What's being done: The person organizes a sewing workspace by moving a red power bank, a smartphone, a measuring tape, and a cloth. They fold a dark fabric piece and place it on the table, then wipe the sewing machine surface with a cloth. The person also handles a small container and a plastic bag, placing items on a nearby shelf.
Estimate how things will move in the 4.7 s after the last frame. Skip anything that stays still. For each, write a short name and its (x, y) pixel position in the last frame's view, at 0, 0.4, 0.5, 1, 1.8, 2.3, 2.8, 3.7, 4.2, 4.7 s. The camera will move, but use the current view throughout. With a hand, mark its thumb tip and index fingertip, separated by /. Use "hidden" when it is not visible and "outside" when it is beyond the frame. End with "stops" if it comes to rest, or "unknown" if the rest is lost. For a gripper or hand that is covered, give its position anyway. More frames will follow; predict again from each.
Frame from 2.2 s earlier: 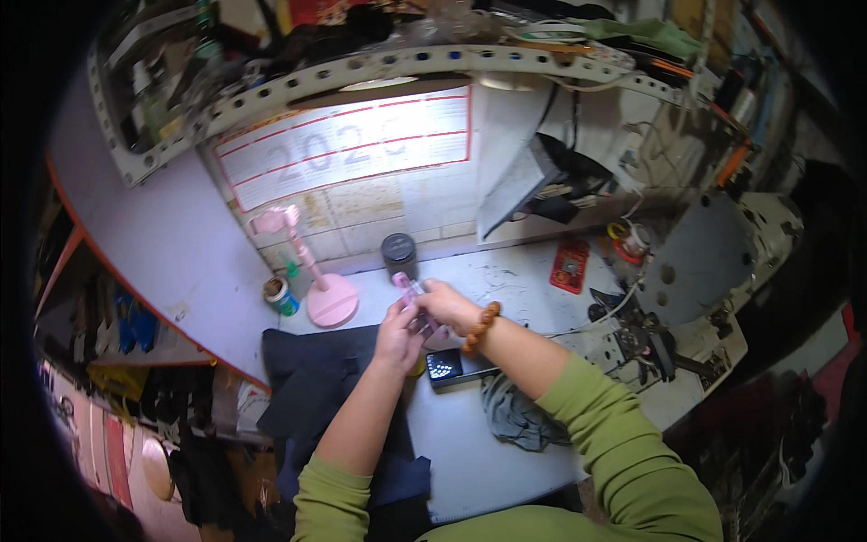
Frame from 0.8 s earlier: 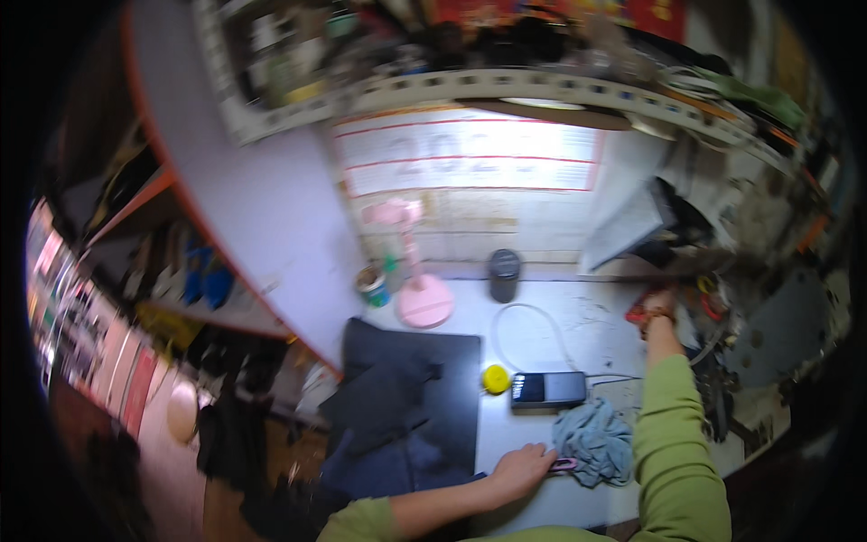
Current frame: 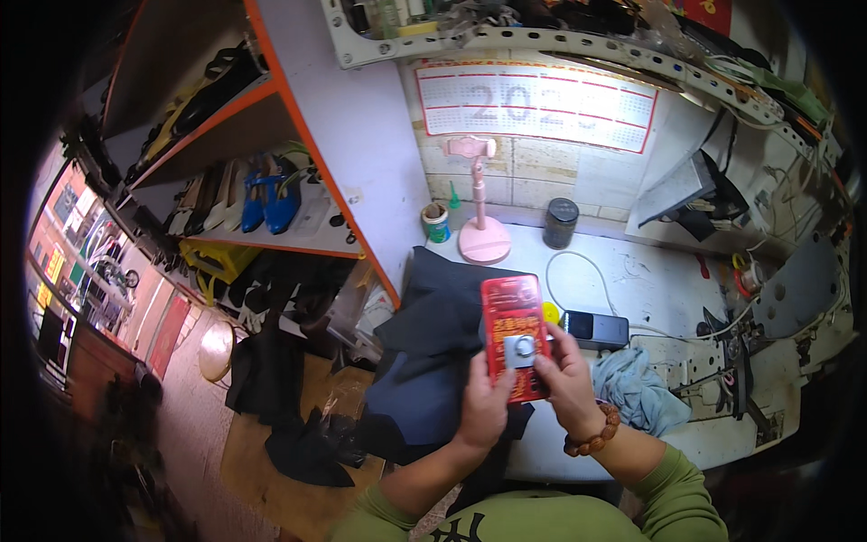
smartphone in red case: (515, 337) (400, 359) (416, 370) (418, 372) (412, 355) stops
black power bank: (595, 329) (595, 329) (595, 329) (595, 329) (597, 332) (588, 360) stops
light blue cloth: (637, 390) (637, 390) (637, 390) (631, 389) (634, 395) (655, 386) (660, 373) (627, 272) (640, 258) (683, 300)
white charging cable: (583, 260) (583, 260) (583, 260) (583, 260) (583, 260) (583, 260) (576, 287) (625, 221) (629, 233) (633, 251)
left hand: (510, 368)/(501, 346) (394, 385)/(390, 367) (406, 391)/(403, 372) (421, 398)/(407, 371) (591, 357)/(600, 323) (583, 391)/(597, 357) (591, 320)/(599, 312) (633, 229)/(633, 224) (634, 241)/(630, 236) (636, 259)/(630, 255)
right hand: (536, 357)/(541, 325) (536, 381)/(536, 360) (577, 365)/(579, 348) (631, 380)/(641, 358) (608, 405)/(614, 383) (663, 400)/(668, 382) (667, 389)/(678, 369) (577, 245)/(582, 233) (613, 262)/(633, 250) (660, 293)/(679, 302)

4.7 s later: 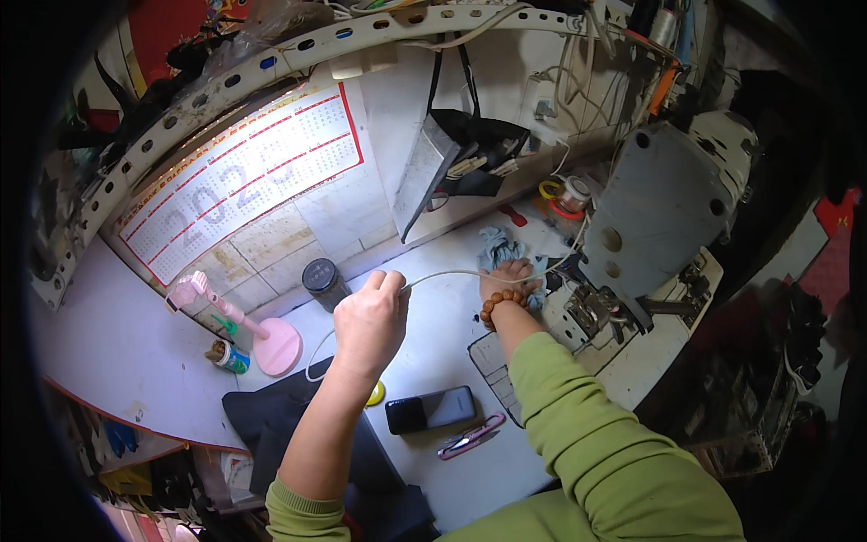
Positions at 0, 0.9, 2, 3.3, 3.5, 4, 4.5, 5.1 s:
pink thread snips: (471, 436) (471, 436) (471, 436) (434, 496) (436, 503) (415, 506) (436, 501) (463, 484)
black power bank: (431, 411) (433, 407) (405, 318) (396, 328) stops
light blue cloth: (509, 264) (449, 295) (457, 372) (671, 429) (604, 442) (444, 422) (523, 413) (611, 307)
white charging cable: (396, 289) (407, 422) (394, 333) (396, 352) stops
left hand: (407, 291)/(397, 293) (451, 431)/(447, 379) (419, 321)/(400, 297) (430, 497)/(425, 489) (437, 501)/(432, 495) (418, 510)/(412, 500) (432, 506)/(427, 496) (451, 490)/(442, 471)
right hand: (483, 271)/(510, 263) (470, 312)/(464, 295) (483, 381)/(458, 367) (676, 428)/(675, 418) (612, 433)/(618, 410) (434, 433)/(409, 428) (537, 415)/(526, 402) (616, 301)/(615, 281)

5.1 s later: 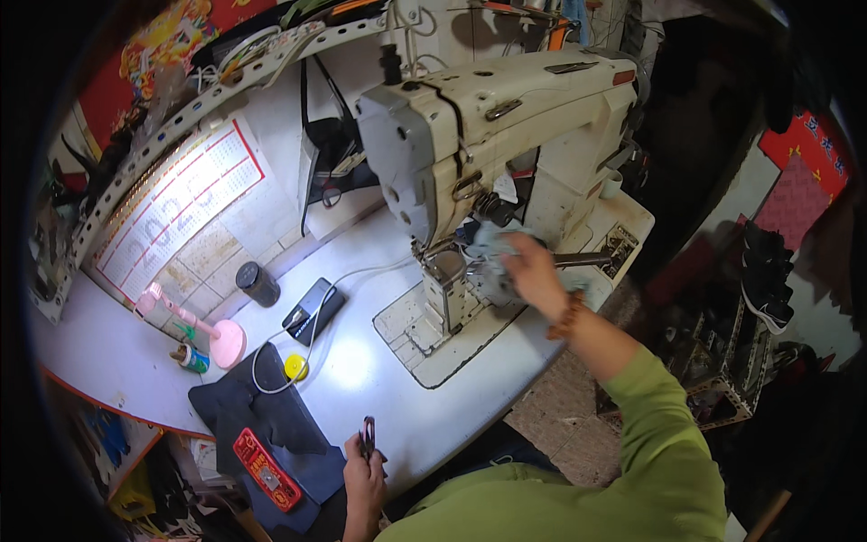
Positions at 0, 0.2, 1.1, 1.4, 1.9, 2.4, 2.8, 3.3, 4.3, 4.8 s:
pink thread snips: (367, 439) (358, 447) (380, 433) (382, 432) (373, 406) (373, 407) (368, 406) (365, 405) (366, 406) (357, 407)
light blue cloth: (499, 264) (503, 270) (619, 375) (574, 318) (502, 307) (453, 369) (438, 377) (592, 316) (576, 368) (407, 365)
left hand: (373, 452)/(364, 435) (366, 460)/(354, 442) (386, 448)/(375, 424) (388, 446)/(375, 423) (375, 423)/(366, 407) (377, 423)/(367, 407) (375, 421)/(364, 404) (372, 420)/(361, 403) (372, 420)/(362, 403) (367, 421)/(356, 406)
right hand: (502, 257)/(499, 239) (456, 274)/(449, 264) (623, 370)/(624, 362) (579, 333)/(577, 311) (489, 321)/(479, 304) (408, 335)/(403, 327) (434, 374)/(422, 368) (563, 319)/(562, 299) (591, 371)/(576, 374) (407, 359)/(394, 346)

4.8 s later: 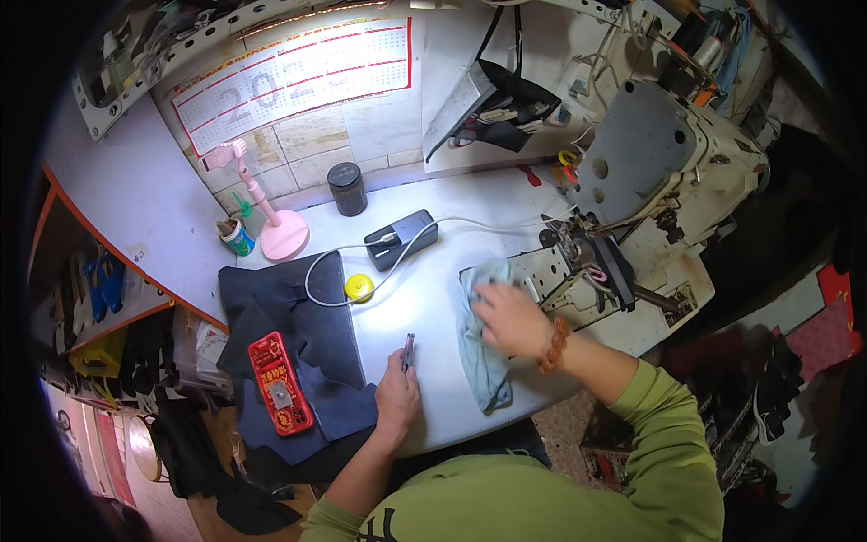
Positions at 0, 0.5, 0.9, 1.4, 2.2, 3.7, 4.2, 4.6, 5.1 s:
pink thread snips: (408, 352) (401, 353) (396, 352) (430, 326) (520, 267) stops
black power bank: (401, 238) (401, 238) (401, 238) (401, 238) (401, 238) (502, 177) stops
light blue cloth: (485, 329) (513, 262) (456, 297) (599, 339) (613, 346) (590, 340) (588, 336) (587, 344) (585, 354)
white charging cable: (396, 260) (396, 260) (396, 260) (396, 260) (396, 260) (457, 201) (484, 187) (483, 208) (478, 197)
left hand: (411, 369)/(403, 351) (407, 370)/(402, 356) (404, 369)/(400, 354) (429, 342)/(429, 327) (457, 275)/(452, 226) (482, 203)/(482, 163) (499, 182)/(496, 189) (480, 160)/(475, 163) (512, 171)/(511, 165)
right hand: (486, 324)/(480, 306) (500, 261)/(506, 250) (450, 325)/(446, 295) (604, 359)/(611, 335) (611, 376)/(623, 355) (579, 360)/(588, 339) stops

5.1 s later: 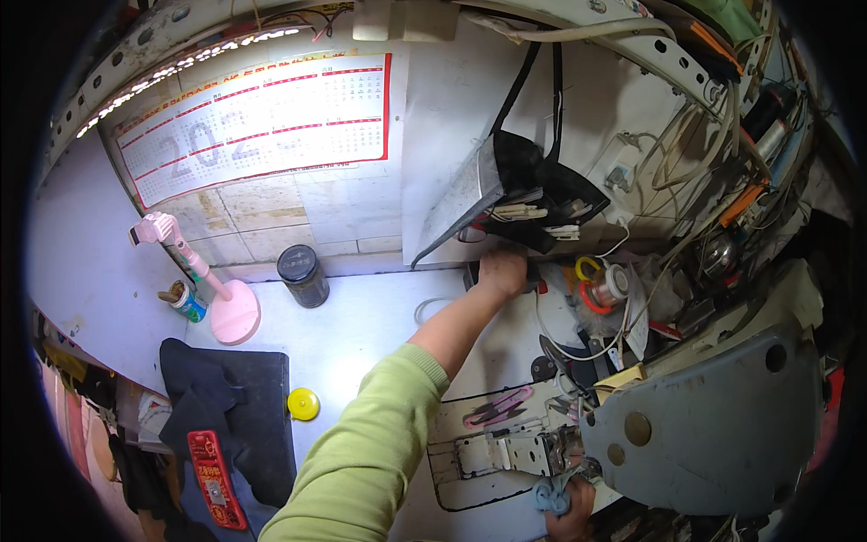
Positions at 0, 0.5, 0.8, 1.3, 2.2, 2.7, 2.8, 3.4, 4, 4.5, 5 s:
smartphone in red case: (215, 480) (215, 480) (215, 480) (215, 481) (209, 462) (369, 390) (403, 375) (445, 328) (434, 335) stops
light blue cloth: (558, 493) (561, 487) (569, 481) (566, 473) (388, 347) (453, 507) (514, 509) (565, 490) (505, 512) (336, 468) (629, 521)
white charging cable: (467, 298) (405, 288) stops
left hand: (515, 269)/(515, 258) (444, 279)/(453, 271) (440, 344)/(443, 324) (223, 480)/(180, 445) (236, 476)/(193, 448) (370, 411)/(363, 355) (402, 398)/(397, 351) (443, 354)/(447, 306) (195, 463)/(169, 432) (210, 487)/(183, 461) (229, 481)/(206, 452)
right hand: (547, 499)/(565, 480) (551, 500)/(565, 480) (554, 494)/(573, 473) (560, 484)/(574, 465) (370, 363)/(372, 336) (459, 536)/(455, 513) (509, 536)/(517, 512) (562, 509)/(577, 491) (503, 525)/(520, 498) (335, 513)/(318, 480) (628, 519)/(647, 503)

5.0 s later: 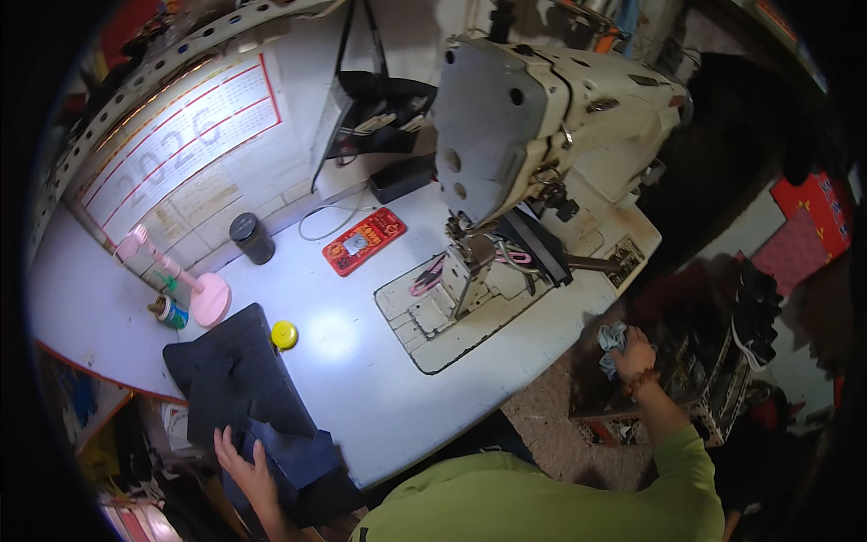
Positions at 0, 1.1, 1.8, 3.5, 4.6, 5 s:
light blue cloth: (612, 347) (394, 248) (411, 258) stops
navy blue fabric piece: (291, 461) (291, 461) (277, 467) (406, 396) (389, 414) (389, 414)
dark cylindrical jar: (252, 238) (252, 238) (252, 238) (252, 238) (367, 336) (342, 351)
left hand: (254, 445)/(227, 428) (247, 461)/(216, 443) (238, 442)/(230, 433) (373, 414)/(345, 368) (372, 351)/(362, 318) (350, 367)/(327, 337)
right hand: (613, 349)/(624, 328) (405, 254)/(412, 252) (309, 444)/(282, 442) (453, 402)/(451, 369) (366, 368)/(357, 320) (351, 373)/(335, 326)

